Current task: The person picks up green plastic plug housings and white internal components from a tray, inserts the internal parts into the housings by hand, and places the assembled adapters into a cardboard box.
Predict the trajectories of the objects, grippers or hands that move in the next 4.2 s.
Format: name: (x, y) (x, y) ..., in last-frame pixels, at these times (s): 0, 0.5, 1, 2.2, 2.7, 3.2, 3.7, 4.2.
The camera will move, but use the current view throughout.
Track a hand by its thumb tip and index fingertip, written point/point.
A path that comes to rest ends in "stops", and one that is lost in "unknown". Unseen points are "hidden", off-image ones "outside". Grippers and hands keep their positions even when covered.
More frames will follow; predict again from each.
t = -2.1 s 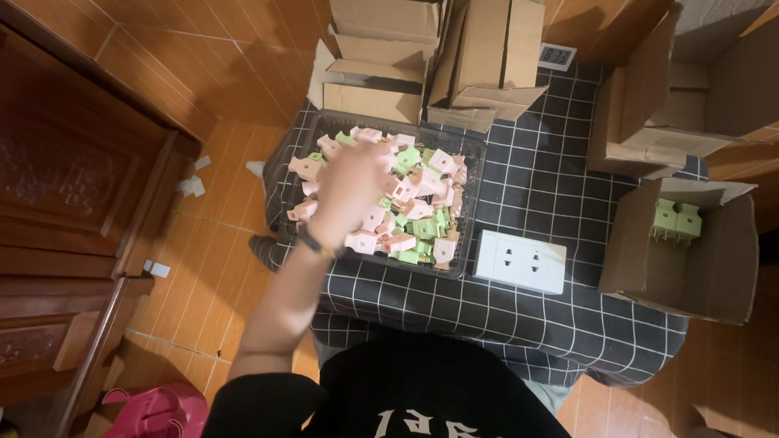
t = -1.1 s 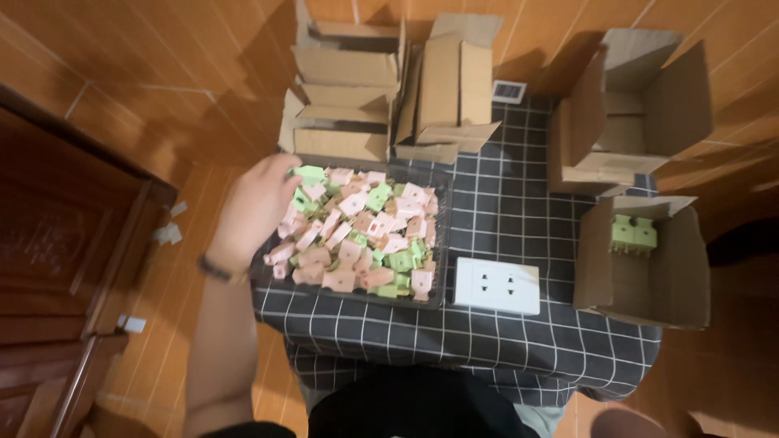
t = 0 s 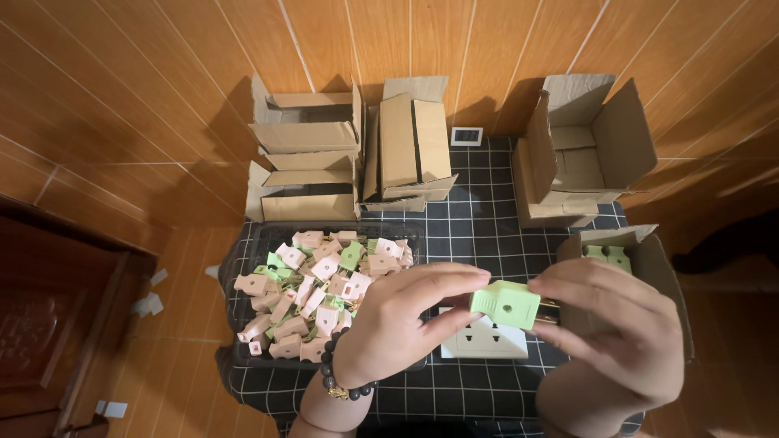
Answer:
green plastic plug with brass prongs: (506, 304) (497, 306) (494, 300) (489, 303) (496, 294) (494, 304) (488, 294) (494, 302)
left hand: (479, 316)/(482, 275) (470, 309)/(473, 279) (472, 339)/(467, 293) (470, 296)/(471, 270) (471, 305)/(468, 267) (477, 332)/(457, 285) (478, 317)/(474, 279) (492, 306)/(495, 279)
right hand: (525, 329)/(534, 287) (515, 330)/(525, 289) (528, 325)/(510, 293) (511, 329)/(522, 290) (514, 320)/(528, 272) (528, 330)/(513, 284) (501, 312)/(505, 264) (497, 301)/(496, 263)

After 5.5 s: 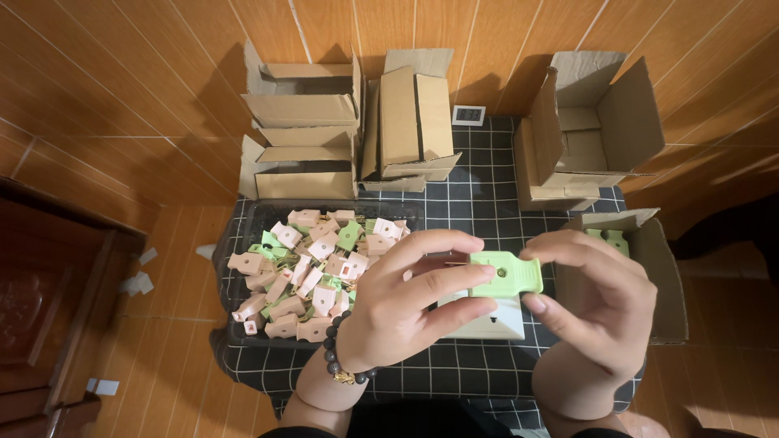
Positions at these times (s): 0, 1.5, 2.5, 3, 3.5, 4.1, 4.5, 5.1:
green plastic plug with brass prongs: (504, 275) (502, 285) (508, 281) (517, 274) (495, 284) (495, 291) (502, 299) (504, 309)
left hand: (490, 307)/(489, 267) (512, 326)/(506, 275) (469, 274)/(483, 270) (484, 297)/(479, 259) (501, 309)/(496, 268) (499, 300)/(500, 264) (497, 308)/(505, 278) (487, 336)/(476, 291)
right hand: (528, 299)/(529, 267) (514, 280)/(488, 240) (530, 304)/(544, 279) (539, 284)/(541, 261) (512, 268)/(489, 270) (526, 333)/(544, 279) (526, 323)/(544, 298) (541, 329)/(549, 297)

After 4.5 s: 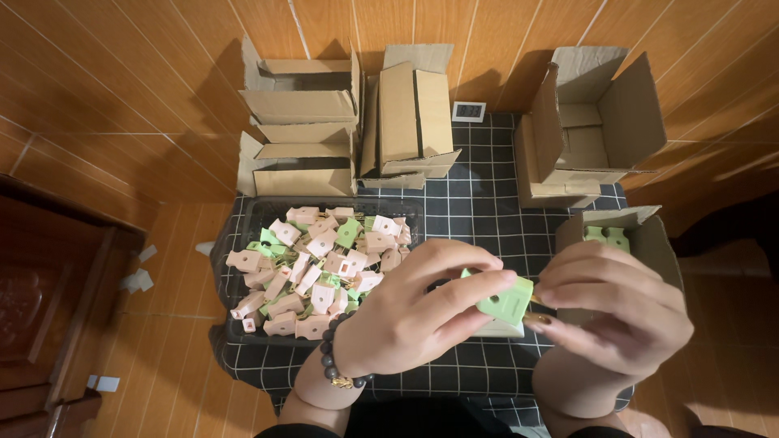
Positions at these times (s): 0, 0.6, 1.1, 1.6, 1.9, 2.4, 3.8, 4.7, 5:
green plastic plug with brass prongs: (503, 297) (505, 307) (505, 285) (498, 279) (494, 292) (492, 314) (505, 299) (486, 286) (473, 304)
left hand: (497, 306)/(506, 276) (487, 334)/(476, 289) (478, 299)/(478, 263) (481, 301)/(473, 268) (499, 317)/(497, 283) (479, 334)/(482, 291) (514, 311)/(508, 288) (490, 299)/(493, 263) (459, 298)/(480, 303)
right hand: (526, 322)/(544, 296) (542, 327)/(549, 295) (535, 299)/(549, 272) (523, 294)/(521, 271) (496, 288)/(495, 269) (519, 333)/(525, 306) (486, 325)/(513, 277) stops

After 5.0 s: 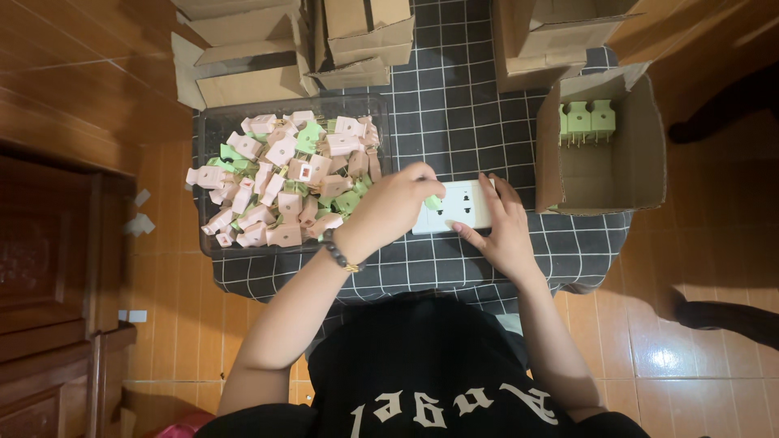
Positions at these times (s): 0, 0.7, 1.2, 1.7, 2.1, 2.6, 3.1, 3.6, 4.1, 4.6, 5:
green plastic plug with brass prongs: (432, 201) (443, 200) (442, 201) (446, 202) (448, 212) (451, 234) (598, 132) (568, 176) hidden hidden hidden
left hand: (417, 196)/(439, 199) (445, 205)/(451, 178) (443, 211)/(443, 185) (451, 223)/(441, 191) (450, 231)/(444, 191) (452, 247)/(442, 214) (442, 255)/(443, 231) (439, 250)/(440, 226) (426, 255)/(430, 233) (335, 205)/(340, 194) (348, 201)/(368, 184)
right hand: (451, 226)/(480, 176) (451, 222)/(479, 171) (452, 220)/(480, 169) (452, 225)/(480, 175) (470, 220)/(485, 190) (445, 257)/(470, 218) (594, 160)/(608, 110) (574, 190)/(562, 168) (584, 170)/(567, 165) (504, 256)/(494, 252) (489, 259)/(479, 254)

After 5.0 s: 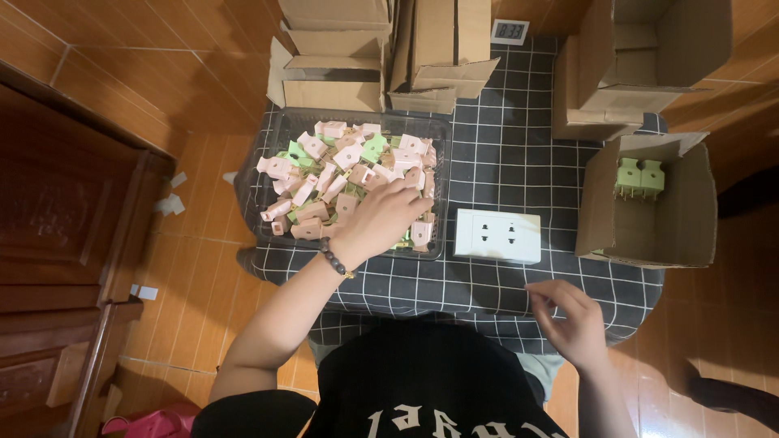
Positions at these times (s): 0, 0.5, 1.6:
green plastic plug with brass prongs: (426, 205) (478, 178) (554, 163)
left hand: (407, 217)/(429, 204) (456, 190)/(467, 173) (527, 166)/(536, 118)
right hand: (538, 296)/(529, 290) (569, 222)/(577, 206) (561, 186)/(592, 136)

